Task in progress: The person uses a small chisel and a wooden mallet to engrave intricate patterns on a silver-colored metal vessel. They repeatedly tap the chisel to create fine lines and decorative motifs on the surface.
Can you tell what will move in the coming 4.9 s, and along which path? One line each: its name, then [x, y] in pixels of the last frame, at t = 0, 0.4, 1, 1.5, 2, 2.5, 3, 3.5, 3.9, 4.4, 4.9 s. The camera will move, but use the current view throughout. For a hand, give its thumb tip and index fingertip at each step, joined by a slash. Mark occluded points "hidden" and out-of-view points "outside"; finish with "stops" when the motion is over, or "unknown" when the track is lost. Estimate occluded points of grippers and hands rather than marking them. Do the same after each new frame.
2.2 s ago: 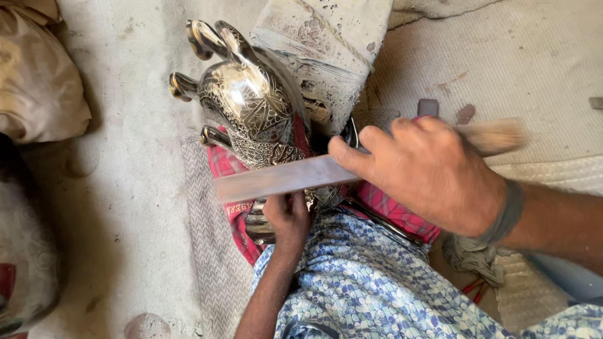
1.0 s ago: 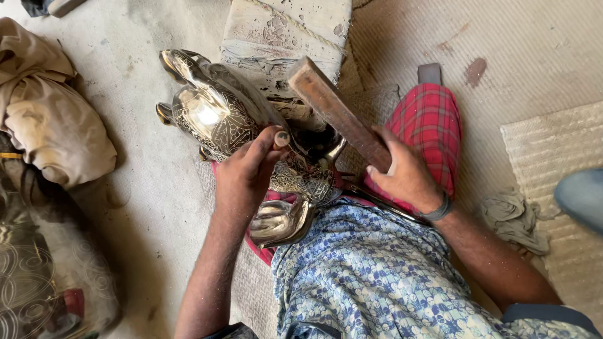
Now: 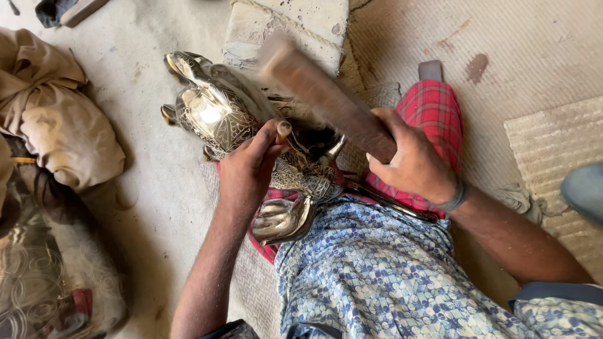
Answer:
wooden bar mallet: [337, 105] [350, 92] [358, 100] [351, 108] [384, 85] [373, 102] [442, 65] [376, 108] [370, 113] [400, 88] [362, 104]
small orange-handled chisel: [282, 133] [288, 135] [293, 136] [294, 139] [295, 142] [303, 143] [301, 149] [303, 147] [311, 147] [244, 135] [271, 125]
left hand: [287, 145]/[280, 127] [287, 149]/[286, 129] [292, 151]/[287, 126] [291, 155]/[289, 129] [293, 159]/[293, 132] [298, 159]/[300, 137] [296, 157]/[301, 132] [289, 157]/[303, 136] [301, 155]/[313, 141] [257, 144]/[248, 125] [279, 139]/[272, 107]
right hand: [368, 153]/[372, 111] [372, 146]/[376, 106] [381, 145]/[384, 103] [384, 146]/[383, 106] [387, 148]/[387, 109] [386, 147]/[387, 113] [397, 137]/[413, 113] [384, 143]/[389, 106] [389, 146]/[392, 114] [385, 141]/[394, 128] [380, 141]/[379, 101]

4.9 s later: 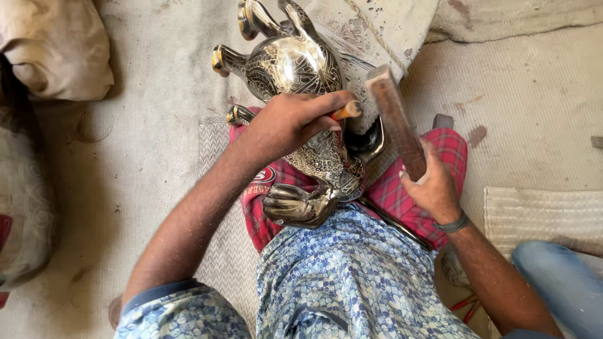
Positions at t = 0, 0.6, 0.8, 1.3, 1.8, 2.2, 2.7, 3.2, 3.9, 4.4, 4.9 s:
wooden bar mallet: [399, 132] [443, 121] [441, 114] [396, 125] [506, 75] [409, 105] [407, 78] [381, 121] [392, 123] [435, 83] [406, 117]
small orange-handled chisel: [343, 112] [356, 123] [355, 119] [338, 123] [340, 118] [339, 118] [327, 115] [331, 122] [337, 132] [328, 129] hidden
left hand: [341, 128]/[355, 96] [343, 129]/[371, 112] [341, 129]/[369, 112] [331, 129]/[350, 108] [328, 131]/[343, 103] [325, 131]/[338, 105] [320, 131]/[325, 103] [316, 135]/[323, 120] [321, 135]/[341, 119] [315, 141]/[323, 125] [308, 141]/[306, 132]
right hand: [401, 170]/[416, 136] [412, 159]/[424, 147] [412, 161]/[425, 146] [423, 157]/[433, 129] [441, 136]/[463, 120] [443, 134]/[451, 94] [440, 131]/[451, 79] [429, 139]/[435, 111] [423, 137]/[428, 116] [432, 125]/[454, 84] [437, 107]/[414, 94]

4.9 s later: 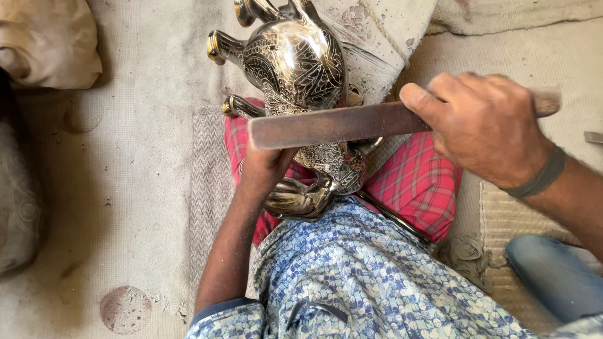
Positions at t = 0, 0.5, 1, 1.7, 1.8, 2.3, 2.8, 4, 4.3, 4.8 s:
wooden bar mallet: [400, 118] [327, 121] [378, 119] [352, 148] [368, 144] [346, 113] [382, 134] [356, 125] [406, 114] [377, 132]
small orange-handled chisel: hidden hidden hidden [267, 153] [271, 153] [290, 150] hidden [288, 94] [344, 114] [346, 125]
left hand: [302, 140]/[300, 131] [294, 140]/[290, 135] [288, 147]/[282, 140] [292, 149]/[287, 148] [291, 151]/[287, 148] [290, 157]/[292, 147] [289, 157]/[286, 150] [303, 114]/[291, 81] [336, 128]/[357, 98] [330, 124]/[360, 109]
right hand: [430, 108]/[409, 95] [394, 126]/[370, 88] [380, 114]/[356, 92] [368, 143]/[332, 126] [369, 134]/[347, 115] [391, 126]/[388, 88] [391, 123]/[375, 103] [383, 162]/[390, 124] [387, 165]/[405, 136] [389, 162]/[406, 147]

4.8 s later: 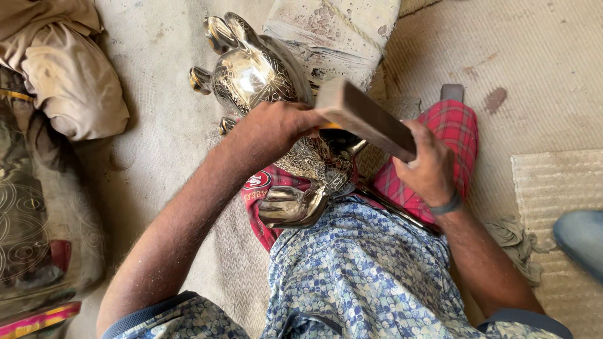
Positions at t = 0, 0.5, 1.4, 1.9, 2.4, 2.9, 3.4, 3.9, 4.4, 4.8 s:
wooden bar mallet: [372, 122] [447, 87] [373, 102] [437, 76] [368, 128] [380, 102] [405, 98] [422, 96] [376, 125] [374, 137]
small orange-handled chisel: [329, 126] [324, 114] [316, 123] [317, 129] [315, 124] [313, 118] [329, 120] [334, 121] [336, 131] [334, 142]
left hand: [313, 128]/[339, 107] [316, 131]/[330, 104] [307, 136]/[316, 111] [305, 141]/[318, 116] [304, 142]/[324, 127] [311, 134]/[319, 112] [321, 137]/[329, 108] [324, 137]/[337, 106] [325, 142]/[343, 118] [323, 145]/[345, 126]
right hand: [392, 151]/[405, 132] [404, 150]/[416, 126] [406, 138]/[416, 95] [406, 140]/[416, 104] [402, 146]/[413, 116] [388, 156]/[399, 121] [394, 158]/[407, 125] [401, 158]/[417, 129] [396, 158]/[409, 137] [392, 163]/[410, 140]

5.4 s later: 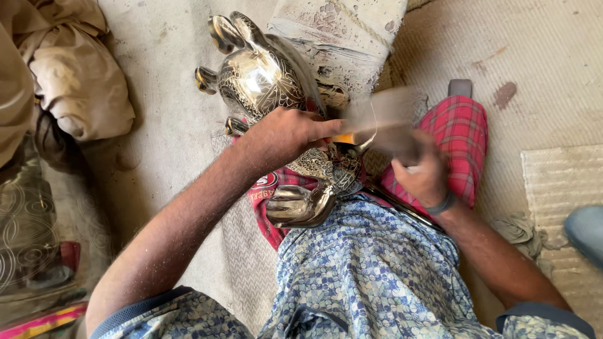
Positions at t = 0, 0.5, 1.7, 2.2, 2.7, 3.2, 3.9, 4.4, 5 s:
wooden bar mallet: [394, 132] [382, 133] [454, 156] [409, 216] [422, 218] [452, 179] [430, 126] [356, 94] [413, 99]
small orange-handled chisel: [341, 137] [342, 143] [161, 69] [185, 72] [192, 84] [196, 132] [288, 127] hidden hidden
engraved silver metal elephant figure: [287, 124] [287, 124] [287, 124] [290, 131] [303, 142] [296, 138] stops
left hand: [323, 142]/[338, 133] [324, 145]/[346, 132] [175, 80]/[153, 53] [196, 78]/[180, 71] [202, 88]/[184, 82] [218, 138]/[204, 126] [306, 130]/[290, 108] [298, 128]/[290, 117] [299, 127]/[293, 115]
right hand: [394, 155]/[408, 141] [392, 156]/[406, 140] [433, 200]/[445, 174] [431, 251]/[434, 213] [438, 251]/[447, 213] [444, 221]/[462, 187] [433, 167]/[461, 120] [430, 120]/[428, 59] [434, 90]/[420, 56]

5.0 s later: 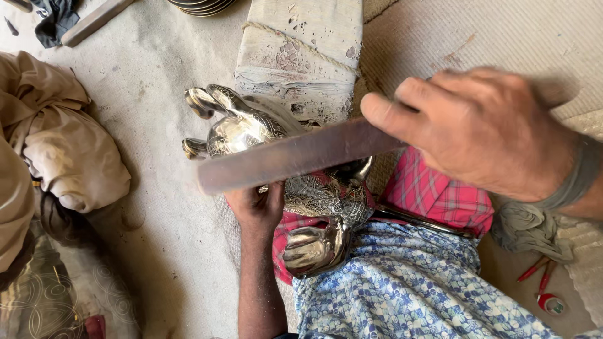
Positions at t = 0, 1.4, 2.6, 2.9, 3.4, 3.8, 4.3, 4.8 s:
wooden bar mallet: [377, 135] [304, 121] [349, 134] [355, 97] [358, 135] [364, 137] [382, 132] [403, 153]
small orange-handled chisel: hidden [272, 162] [284, 165] [288, 161] [290, 166] [291, 166] [294, 167] [297, 170]
left hand: [279, 170]/[269, 162] [287, 168]/[276, 156] [294, 173]/[285, 156] [293, 177]/[285, 150] [295, 180]/[288, 151] [293, 181]/[290, 149] [292, 183]/[294, 149] [291, 187]/[299, 153]
right hand: [397, 118]/[370, 96] [381, 142]/[369, 89] [408, 135]/[390, 107] [405, 155]/[400, 111] [410, 150]/[398, 117] [413, 163]/[404, 119] [416, 172]/[416, 124] [429, 187]/[438, 139]

